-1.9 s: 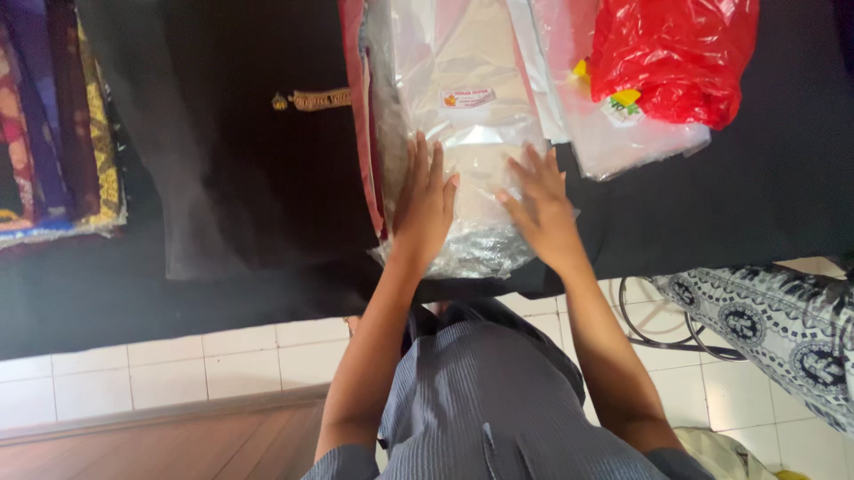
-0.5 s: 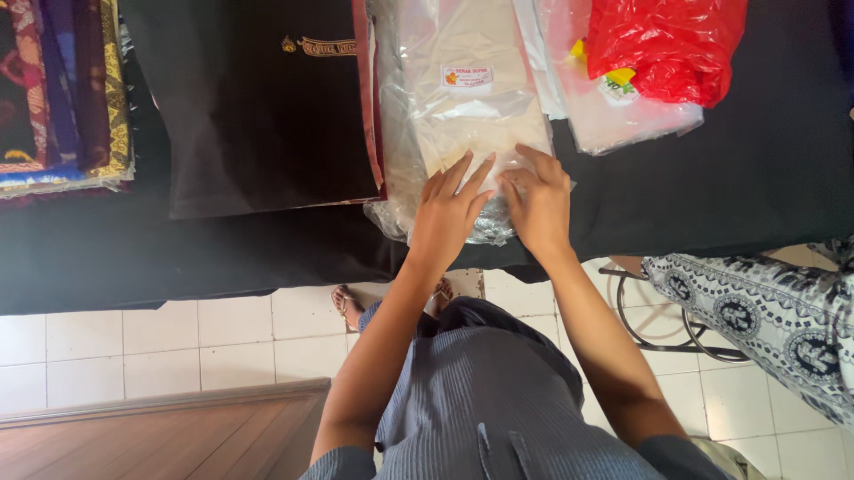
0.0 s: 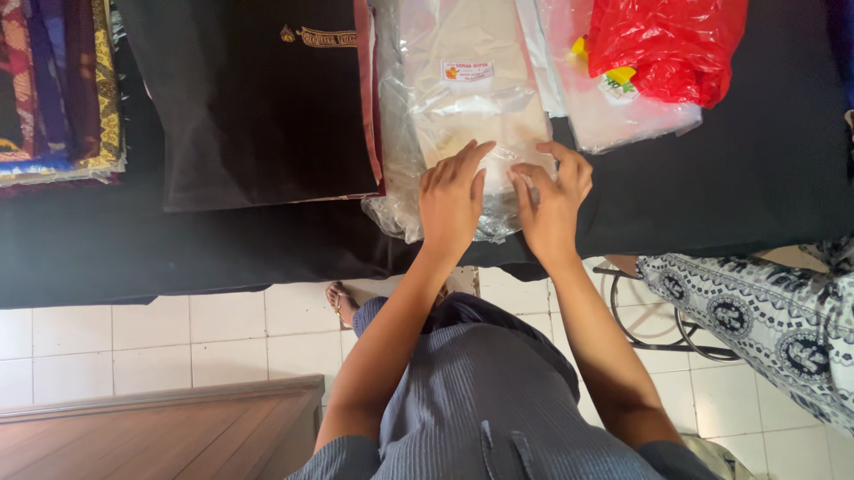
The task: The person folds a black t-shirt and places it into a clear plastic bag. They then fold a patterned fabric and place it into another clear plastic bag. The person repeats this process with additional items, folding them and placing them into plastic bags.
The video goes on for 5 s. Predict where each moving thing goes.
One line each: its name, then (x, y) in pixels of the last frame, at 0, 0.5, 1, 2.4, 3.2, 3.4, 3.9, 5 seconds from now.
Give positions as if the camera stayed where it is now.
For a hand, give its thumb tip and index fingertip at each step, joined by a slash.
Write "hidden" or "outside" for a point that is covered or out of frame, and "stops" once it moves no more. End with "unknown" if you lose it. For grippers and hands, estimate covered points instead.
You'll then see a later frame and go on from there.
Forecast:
clear plastic bag: hidden hidden hidden hidden hidden hidden (542, 217) (516, 251)
clear plastic bag: hidden hidden hidden hidden hidden hidden (542, 217) (516, 251)
left hand: (484, 171)/(489, 140) (488, 161)/(484, 122) (497, 172)/(495, 134) (489, 178)/(496, 146) (488, 177)/(492, 147) (487, 177)/(493, 148) (497, 184)/(494, 144) (520, 200)/(535, 143)
right hand: (514, 181)/(518, 167) (503, 185)/(508, 177) (519, 182)/(522, 176) (560, 192)/(565, 194) (547, 198)/(557, 202) (557, 226)/(570, 236) (528, 236)/(549, 215) (527, 229)/(559, 218)

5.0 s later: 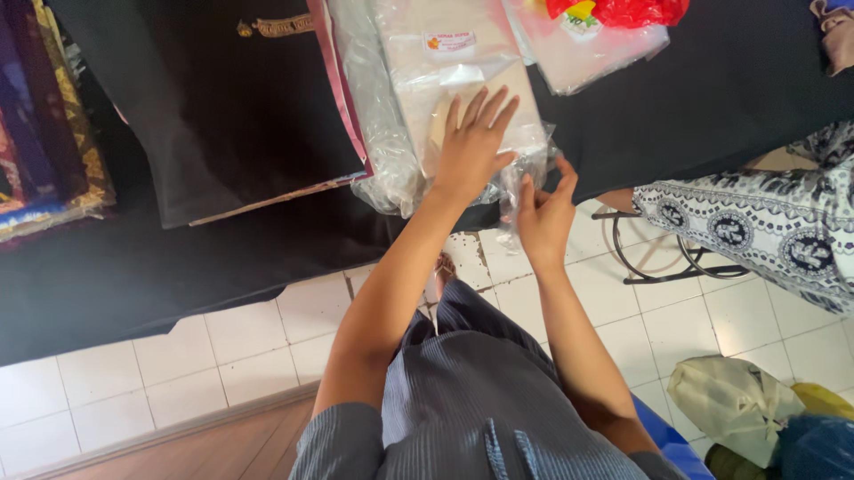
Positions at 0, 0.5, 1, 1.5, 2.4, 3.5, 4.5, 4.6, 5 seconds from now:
clear plastic bag: (518, 207) (483, 238) (492, 258) (496, 323) (439, 282) (410, 205) (349, 229) (368, 256) (345, 229)
clear plastic bag: (518, 207) (483, 237) (493, 253) (494, 312) (426, 293) (354, 237) (273, 105) (306, 91) (348, 123)
left hand: (512, 156)/(516, 96) (510, 153)/(522, 124) (507, 156)/(520, 121) (523, 165)/(519, 115) (413, 308)/(397, 255) (299, 275)/(287, 259) (234, 40)/outside (287, 57)/outside (339, 88)/outside
right hand: (524, 182)/(554, 165) (501, 253)/(515, 247) (508, 281)/(503, 253) (550, 413)/(524, 396) (486, 236)/(479, 242) (494, 134)/(495, 119) (384, 256)/(360, 239) (402, 283)/(376, 270) (388, 233)/(377, 183)

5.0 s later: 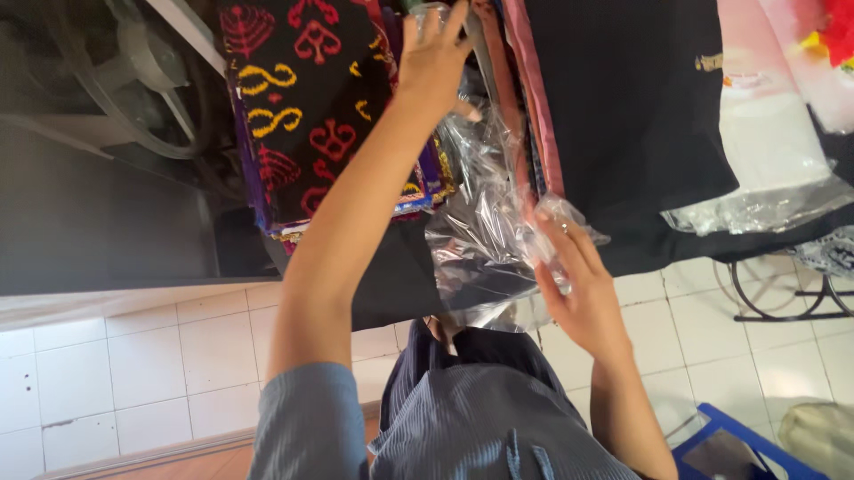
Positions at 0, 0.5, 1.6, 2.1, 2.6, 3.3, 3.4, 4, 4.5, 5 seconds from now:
clear plastic bag: (500, 260) (517, 251) (344, 203) (341, 196) (338, 147) (391, 51) (396, 96) (381, 152) (389, 153) (406, 164)
left hand: (465, 118)/(470, 35) (506, 141)/(497, 126) (281, 261)/(271, 245) (235, 277)/(229, 253) (144, 114)/(148, 97) (265, 224)/(259, 216) (266, 226)/(272, 223) (270, 240)/(262, 238) (270, 204)/(229, 177) (276, 206)/(271, 198)
right hand: (540, 268)/(542, 222) (546, 261)/(579, 186) (423, 119)/(428, 83) (456, 168)/(440, 129) (452, 23)/outside (515, 114)/(509, 125) (499, 136)/(497, 153) (500, 202)/(509, 184) (520, 171)/(517, 135) (532, 175)/(522, 163)

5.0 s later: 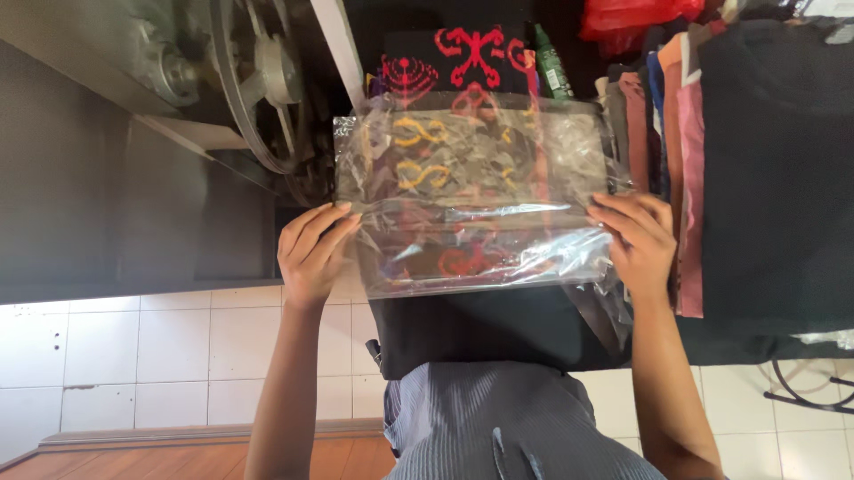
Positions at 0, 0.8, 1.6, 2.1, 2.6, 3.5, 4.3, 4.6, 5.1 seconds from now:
clear plastic bag: (480, 197) (472, 221) (475, 241) (459, 233) (452, 225) (446, 223) (463, 244) (468, 234) (491, 227)
left hand: (354, 224)/(353, 217) (328, 248)/(344, 237) (329, 260)/(346, 272) (328, 256)/(336, 254) (329, 252)/(334, 246) (350, 300)/(311, 259) (390, 266)/(420, 236) (409, 282)/(425, 238) (441, 235)/(427, 240)
right hand: (600, 220)/(593, 209) (615, 242)/(601, 229) (603, 238)/(594, 234) (593, 228)/(588, 222) (469, 269)/(475, 214) (455, 270)/(444, 250) (512, 273)/(495, 275) (505, 284)/(496, 269) (518, 249)/(518, 226)

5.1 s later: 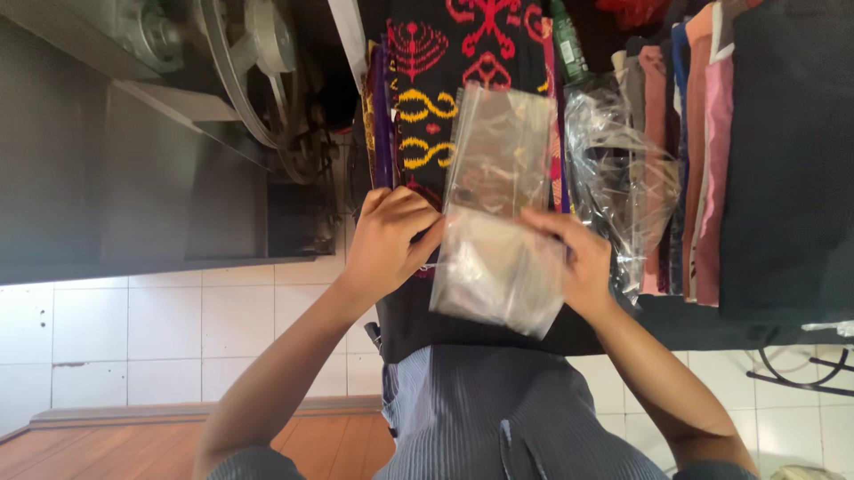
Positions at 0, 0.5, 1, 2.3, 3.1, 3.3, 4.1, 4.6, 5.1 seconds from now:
clear plastic bag: (499, 216) (551, 156) (572, 151) (517, 165) (510, 195) (545, 215) (813, 353) (841, 331) (806, 280)
left hand: (448, 224)/(433, 229) (494, 192)/(480, 202) (513, 170)/(489, 171) (462, 205)/(456, 201) (454, 215)/(446, 211) (487, 223)/(444, 167) (735, 324)/(735, 281) (771, 273)/(783, 245) (818, 256)/(829, 236)
right hand: (526, 239)/(527, 216) (574, 188)/(604, 149) (606, 167)/(639, 132) (563, 207)/(557, 196) (522, 180)/(538, 164) (553, 212)/(570, 198) (757, 352)/(754, 340) (828, 351)/(824, 343) (792, 295)/(783, 287)

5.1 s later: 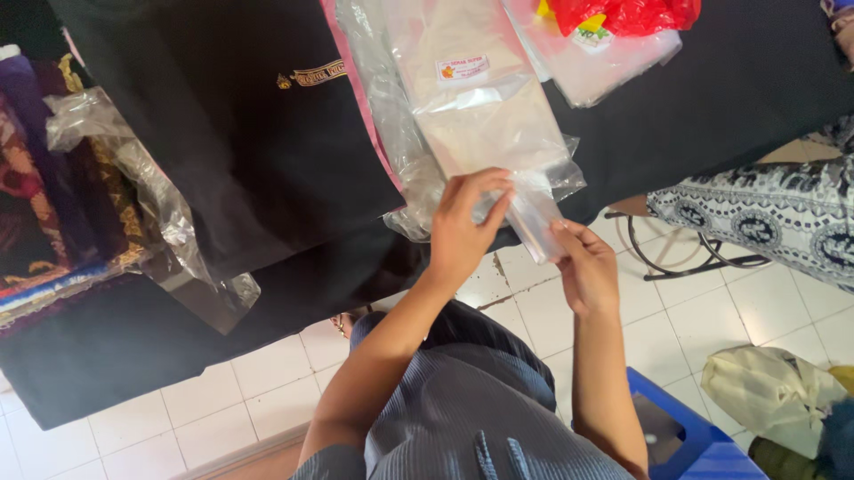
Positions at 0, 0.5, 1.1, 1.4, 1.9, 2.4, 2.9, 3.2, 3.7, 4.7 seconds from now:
clear plastic bag: (534, 217) (510, 184) (502, 150) (502, 150) hidden hidden hidden hidden hidden hidden
clear plastic bag: (153, 207) (153, 207) (153, 207) (153, 207) (153, 207) (153, 207) (212, 240) (171, 359) (151, 375) (161, 356)
left hand: (511, 196)/(504, 175) (500, 209)/(493, 191) (500, 214)/(498, 200) (497, 221)/(498, 205) (412, 269)/(413, 255) (222, 297)/(181, 277) (233, 362)/(239, 338) (250, 302)/(275, 269) (231, 383)/(209, 318) (190, 316)/(207, 300)
right hand: (561, 229)/(557, 223) (531, 213)/(537, 201) (537, 198)/(556, 169) (541, 195)/(574, 165) (449, 254)/(438, 246) (249, 319)/(235, 307) (292, 254)/(284, 219) (285, 403)/(290, 413) (307, 291)/(318, 248) (315, 225)/(314, 254)

